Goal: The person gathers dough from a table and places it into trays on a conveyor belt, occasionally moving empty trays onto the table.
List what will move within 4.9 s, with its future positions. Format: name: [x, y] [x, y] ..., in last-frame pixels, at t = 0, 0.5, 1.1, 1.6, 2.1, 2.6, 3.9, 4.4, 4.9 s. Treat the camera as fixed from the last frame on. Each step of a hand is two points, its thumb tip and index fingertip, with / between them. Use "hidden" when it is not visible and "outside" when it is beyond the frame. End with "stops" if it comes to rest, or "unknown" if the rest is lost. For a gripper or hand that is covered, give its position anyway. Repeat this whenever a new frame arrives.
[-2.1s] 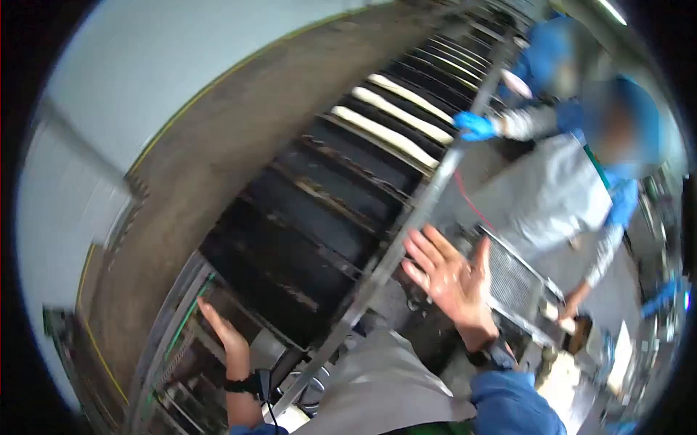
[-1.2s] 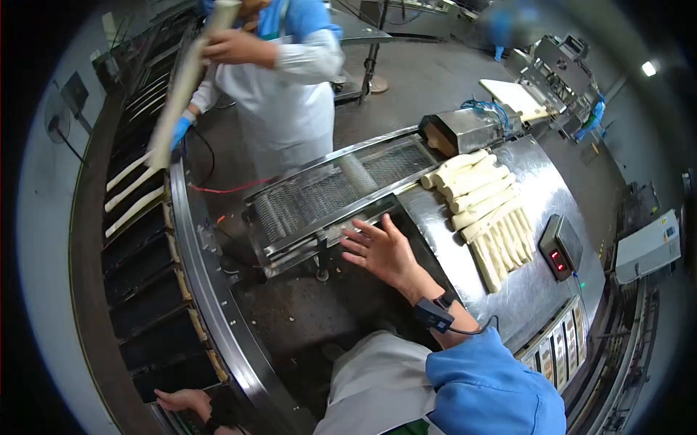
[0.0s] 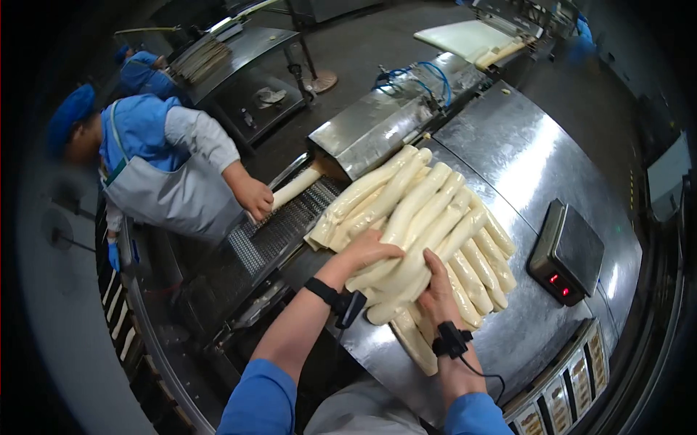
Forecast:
bunch of four dough logs: [416, 239] [237, 396] outside outside outside outside outside outside [110, 384]
single dough log: [378, 199] [378, 199] [378, 199] [378, 199] [378, 187] [318, 277] [224, 417] stops
left hand: [399, 249]/[393, 243] [265, 388]/[273, 360] outside outside outside outside outside [166, 434]/[161, 434] [117, 380]/[108, 373]
right hand: [426, 250]/[414, 247] [327, 374]/[325, 333] outside [312, 287]/[317, 273] [344, 191]/[358, 177] [289, 254]/[300, 233] [134, 372]/[138, 373] [127, 327]/[132, 329] [148, 255]/[155, 250]

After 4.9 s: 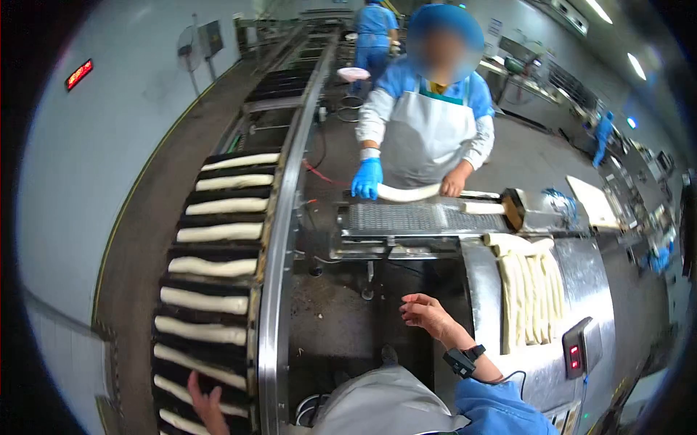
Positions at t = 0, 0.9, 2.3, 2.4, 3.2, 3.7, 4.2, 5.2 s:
bunch of three dough logs: [516, 301] [516, 301] [516, 301] [516, 301] [518, 300] [521, 285] [300, 113] [232, 193]
dough log with curled end: hidden hidden hidden [241, 157] [241, 157] [241, 157] [241, 157] [213, 231]
left hand: [219, 396]/[195, 376] [397, 309]/[387, 283] [362, 298]/[357, 283] [362, 299]/[356, 285] [336, 316]/[329, 304] [318, 310]/[313, 300] [277, 311]/[273, 300] [243, 240]/[229, 232]
right hand: [409, 310]/[405, 303] [510, 305]/[529, 281] [500, 334]/[515, 322] [498, 336]/[514, 324] [498, 338]/[502, 329] [517, 276]/[510, 275] [323, 101]/[317, 95] [486, 345]/[484, 343]

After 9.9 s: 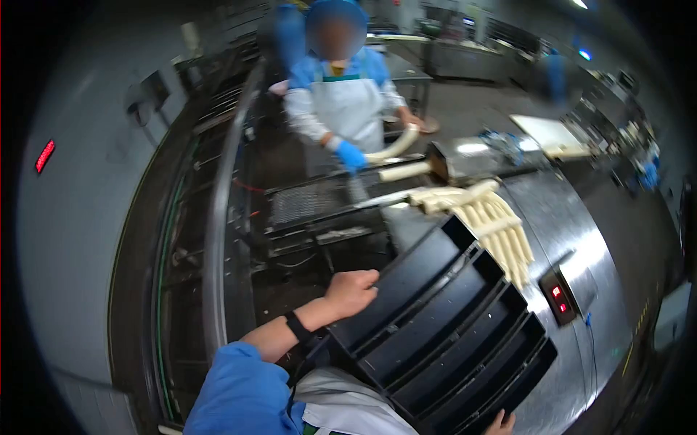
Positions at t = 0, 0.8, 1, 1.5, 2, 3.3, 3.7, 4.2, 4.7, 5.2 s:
five-slot metal baking tray: [441, 332] [162, 321] [166, 327] [173, 319] stops
long dough log: [490, 228] [490, 228] [490, 228] [490, 228] [490, 228] [236, 169] [170, 311] [118, 335] [156, 380] [137, 342]
pair of dough logs: [495, 250] [495, 250] [495, 250] [495, 250] [495, 250] [473, 236] [422, 217] [165, 288] [165, 343] [165, 343]
left hand: [374, 291]/[368, 286] [184, 402]/[183, 411] [194, 406]/[193, 414] [185, 312]/[187, 323] [331, 232]/[333, 234] [253, 212]/[245, 208] [195, 318]/[180, 332] [125, 347]/[131, 343] [173, 386]/[169, 390] [161, 286]/[152, 279]
right hand: [503, 410]/[508, 409] [177, 250]/[179, 244] [177, 259]/[178, 255] [340, 235]/[342, 222] [494, 260]/[518, 252] [459, 276]/[474, 263] [420, 223]/[416, 214] [166, 291]/[162, 278] [209, 288]/[205, 282] [287, 209]/[289, 210]

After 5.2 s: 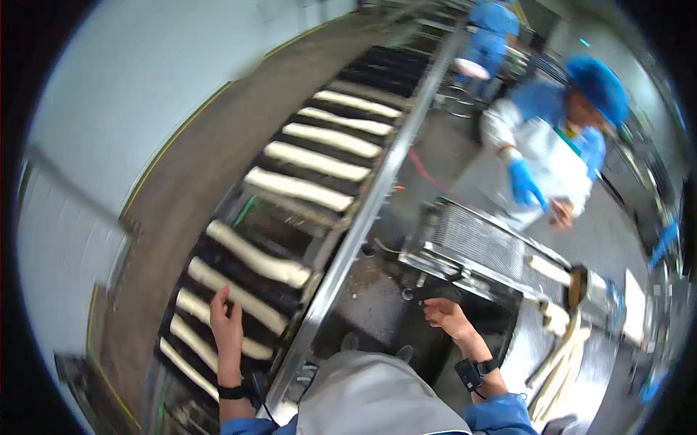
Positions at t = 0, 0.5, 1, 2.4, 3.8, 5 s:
handful of dough logs: [553, 370] [553, 370] [560, 347] [552, 360] [338, 148] [329, 134]
left hand: [237, 306]/[226, 289] [426, 287]/[433, 277] [498, 310]/[502, 304] [481, 289]/[486, 284] [335, 177]/[315, 177] [357, 143]/[341, 145]
right hand: [430, 312]/[427, 303] [530, 387]/[541, 386] [553, 343]/[555, 346] [524, 378]/[535, 374] [472, 260]/[477, 255] [489, 281]/[493, 279]

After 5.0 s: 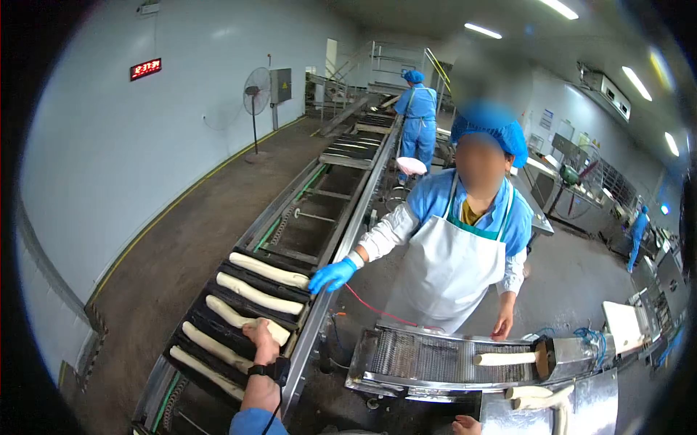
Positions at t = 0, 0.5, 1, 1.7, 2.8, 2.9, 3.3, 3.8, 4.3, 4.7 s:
handful of dough logs: [227, 343] [253, 346] [253, 346] [253, 346] hidden hidden hidden hidden hidden hidden
left hand: [266, 322]/[250, 322] [328, 351]/[315, 319] [356, 379]/[357, 335] [363, 379]/[365, 337] [358, 379]/[359, 335] [360, 380]/[361, 335] [360, 383]/[363, 340] [361, 375]/[359, 336] [314, 335]/[324, 329] [297, 365]/[307, 371]
right hand: [454, 425]/[457, 419] [409, 398]/[419, 379] [399, 386]/[413, 351] [413, 386]/[427, 354] [420, 388]/[435, 357] [421, 389]/[436, 357] [420, 392]/[435, 361] [424, 390]/[439, 360] [427, 384]/[445, 361] [408, 392]/[436, 365]

